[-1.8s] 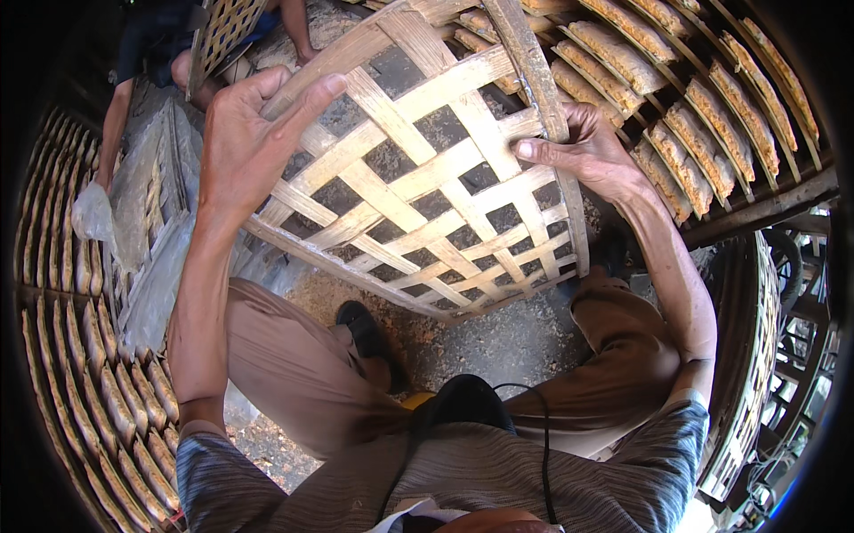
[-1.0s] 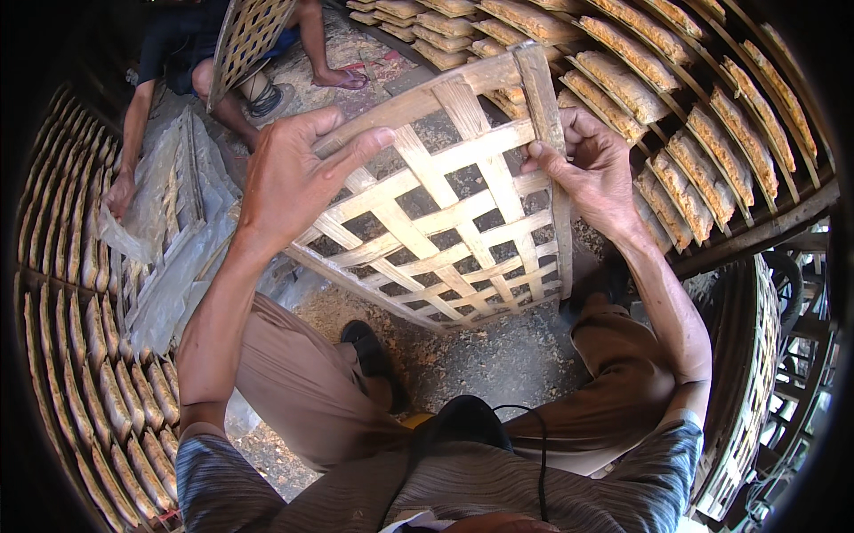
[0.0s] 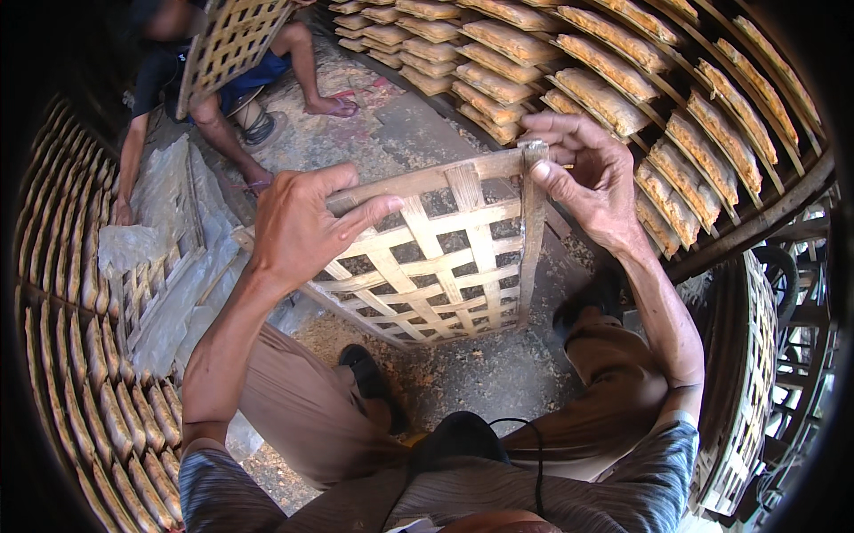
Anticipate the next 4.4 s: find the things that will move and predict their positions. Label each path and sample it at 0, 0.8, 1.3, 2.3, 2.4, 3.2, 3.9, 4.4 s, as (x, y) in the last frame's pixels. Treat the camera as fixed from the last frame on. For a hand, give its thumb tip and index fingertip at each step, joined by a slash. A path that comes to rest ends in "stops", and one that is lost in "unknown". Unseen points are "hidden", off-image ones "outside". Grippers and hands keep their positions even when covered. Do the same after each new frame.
woven bamboo lattice tray: (420, 260) (424, 230) (453, 151) (468, 155) (465, 152) (435, 167) (415, 152) (414, 157)
left hand: (389, 204)/(345, 213) (309, 116)/(300, 138) (361, 173)/(369, 158) (361, 203)/(370, 192) (357, 192)/(367, 182) (338, 149)/(342, 148) (290, 132)/(289, 103) (282, 119)/(292, 113)
right hand: (540, 146)/(524, 147) (534, 159)/(531, 170) (582, 123)/(575, 134) (595, 127)/(576, 145) (593, 128)/(574, 146) (574, 127)/(553, 151) (574, 138)/(563, 169) (573, 141)/(564, 170)

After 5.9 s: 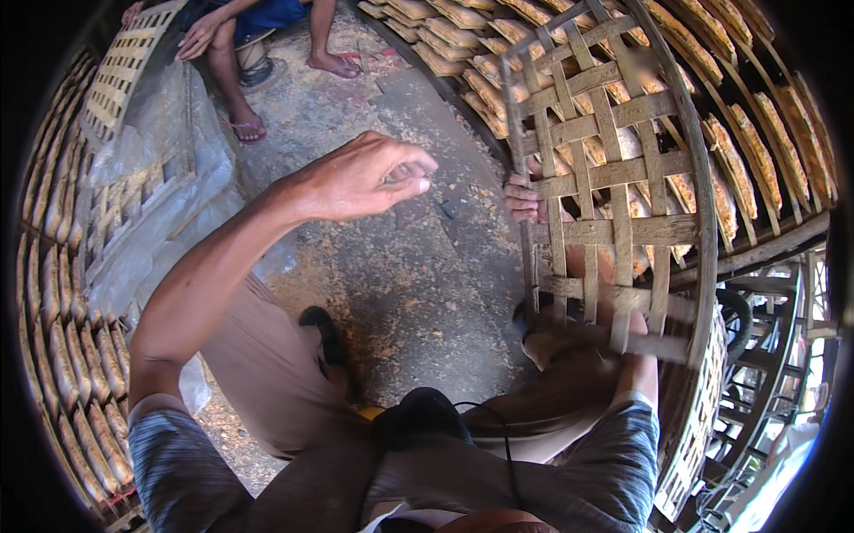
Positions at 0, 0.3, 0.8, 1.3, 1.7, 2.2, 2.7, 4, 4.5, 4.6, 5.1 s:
woven bamboo lattice tray: (607, 180) (601, 183) (585, 199) (544, 188) (508, 224) (461, 172) (489, 125) (505, 176) (500, 187) (500, 187) (502, 201)
left hand: (427, 186)/(430, 168) (399, 191)/(402, 173) (400, 189)/(408, 171) (465, 151)/(494, 89) (487, 162)/(492, 85) (424, 110)/(407, 90) (440, 47)/(414, 56) (477, 113)/(456, 104) (476, 119)/(456, 110) (474, 116)/(453, 107) (480, 126)/(464, 104)
right hand: (567, 158)/(543, 159) (575, 167)/(552, 168) (593, 184)/(569, 182) (608, 195)/(585, 190) (607, 183)/(585, 179) (660, 143)/(638, 131) (514, 62)/(531, 24) (512, 101)/(524, 92) (552, 98)/(528, 94) (561, 100)/(544, 87) (529, 111)/(517, 129)

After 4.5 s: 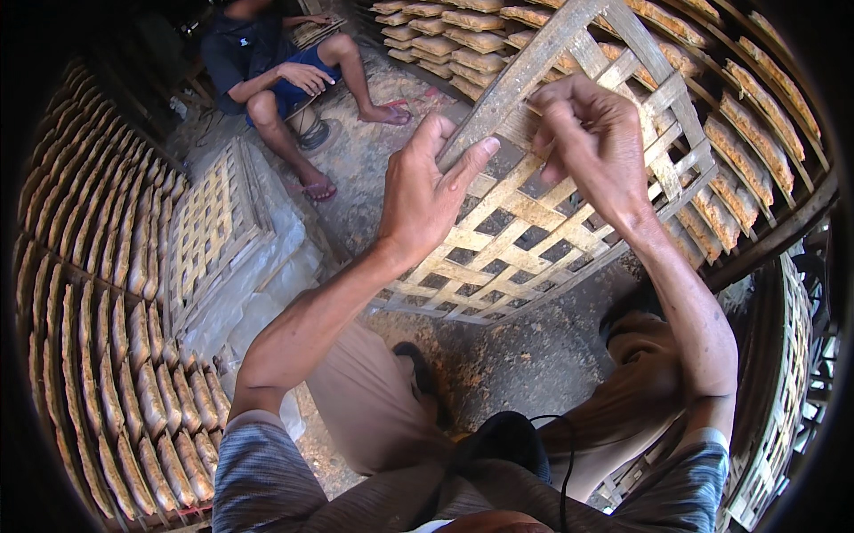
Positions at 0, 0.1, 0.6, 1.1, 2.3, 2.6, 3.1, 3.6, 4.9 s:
woven bamboo lattice tray: (534, 203) (535, 202) (538, 215) (538, 213) (562, 219) (560, 227) (558, 226) (553, 224) (522, 177)
left hand: (494, 146)/(478, 141) (492, 143)/(475, 139) (499, 151)/(483, 134) (500, 149)/(485, 145) (485, 165)/(476, 160) (485, 172)/(473, 165) (484, 175)/(471, 168) (484, 177)/(471, 170) (408, 113)/(412, 124)
right hand: (554, 105)/(535, 107) (563, 104)/(546, 95) (534, 125)/(534, 144) (528, 139)/(533, 119) (641, 73)/(643, 56) (645, 95)/(641, 74) (639, 102)/(633, 88) (631, 108)/(629, 88) (659, 107)/(655, 67)

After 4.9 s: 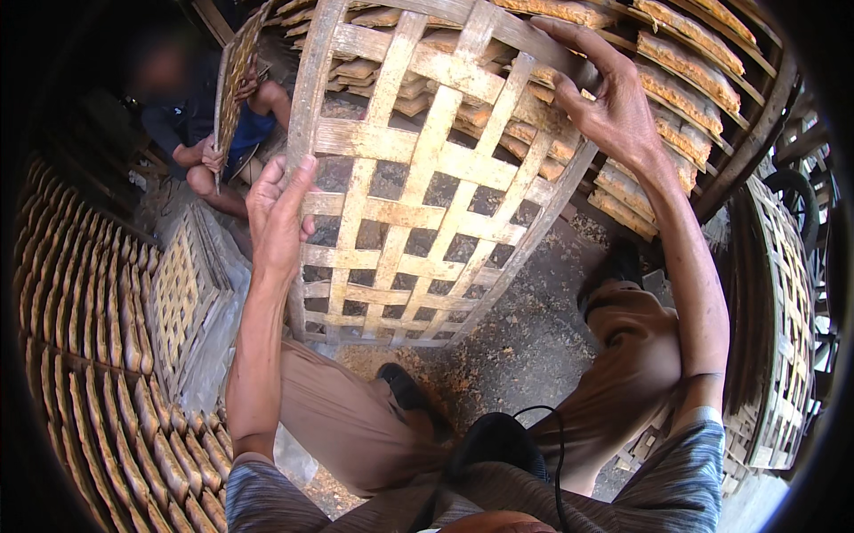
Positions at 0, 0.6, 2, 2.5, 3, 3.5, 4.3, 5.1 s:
woven bamboo lattice tray: (420, 187) (414, 177) (408, 169) (406, 172) (409, 174) (409, 177) (398, 173) (397, 168)
left hand: (304, 157)/(313, 166) (290, 158)/(302, 163) (253, 155)/(271, 161) (247, 159)/(267, 163) (262, 157)/(276, 160) (255, 158)/(269, 159) (255, 159)/(271, 163) (248, 161)/(265, 164)
right hand: (551, 69)/(533, 29) (528, 68)/(529, 27) (587, 42)/(589, 11) (577, 52)/(572, 29) (596, 35)/(606, 32) (577, 50)/(566, 54) (529, 111)/(531, 78) (526, 96)/(526, 83)

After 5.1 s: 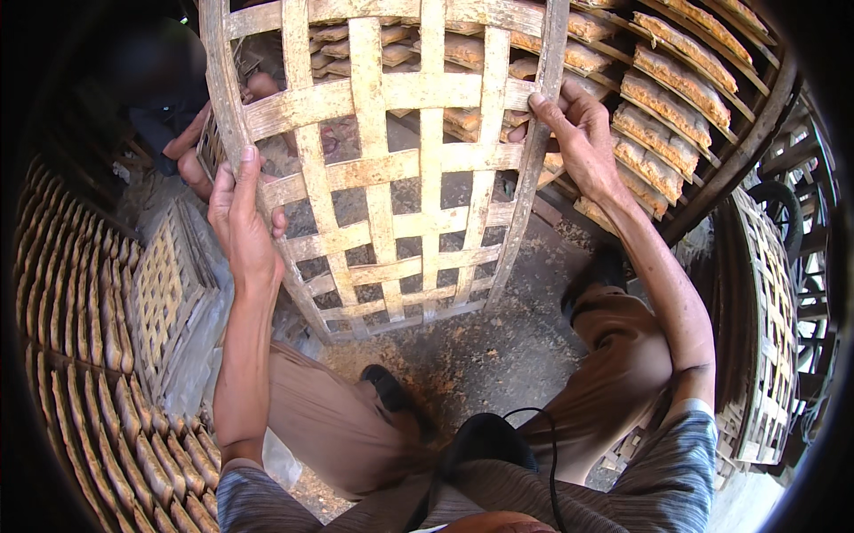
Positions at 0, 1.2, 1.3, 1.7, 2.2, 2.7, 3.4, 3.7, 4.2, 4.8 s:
woven bamboo lattice tray: (396, 167) (388, 194) (384, 195) (399, 195) (399, 135) (428, 183) (498, 220) (513, 214) (486, 251) (486, 251)
translucent plastic sheet: hidden hidden hidden hidden hidden (252, 446) (252, 446) (252, 446) (252, 446) (247, 481)
left hand: (244, 152)/(261, 156) (240, 146)/(255, 157) (237, 150)/(251, 159) (238, 153)/(250, 164) (320, 169)/(328, 147) (347, 203)/(337, 231) (266, 450)/(275, 445) (323, 475)/(321, 473) (292, 447)/(280, 447) (236, 504)/(241, 497)
right hand: (528, 103)/(526, 90) (508, 154)/(498, 131) (508, 152)/(501, 140) (508, 134)/(498, 129) (567, 95)/(559, 113) (585, 85)/(580, 80) (558, 176)/(572, 174) (582, 170)/(578, 155) (594, 209)/(594, 205) (506, 215)/(498, 206)

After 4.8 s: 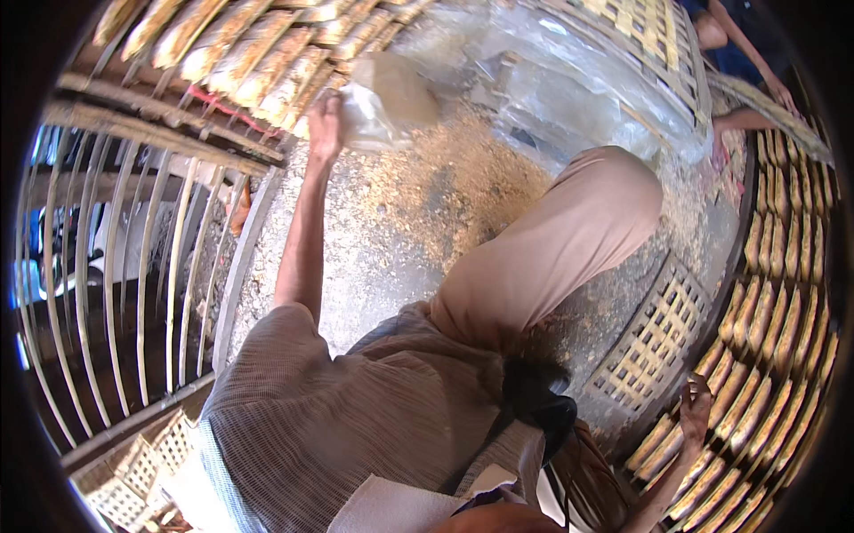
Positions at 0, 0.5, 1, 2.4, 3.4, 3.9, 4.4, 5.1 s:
translucent plastic sheet: (383, 103) (565, 176) (689, 316) (731, 329) (729, 306) (727, 274) (728, 333) (709, 379)
left hand: (339, 91)/(348, 94) (586, 146)/(584, 156) (707, 279)/(708, 251) (799, 234)/(790, 232) (806, 273)/(803, 262) (802, 151)/(790, 126) (739, 343)/(747, 331) (760, 346)/(760, 338)
right hand: (686, 386)/(692, 376) (691, 276)/(680, 261) (732, 328)/(734, 310) (752, 405)/(745, 395) (731, 331)/(731, 323) (707, 366)/(706, 364) (748, 372)/(753, 364) (743, 375)/(741, 361)

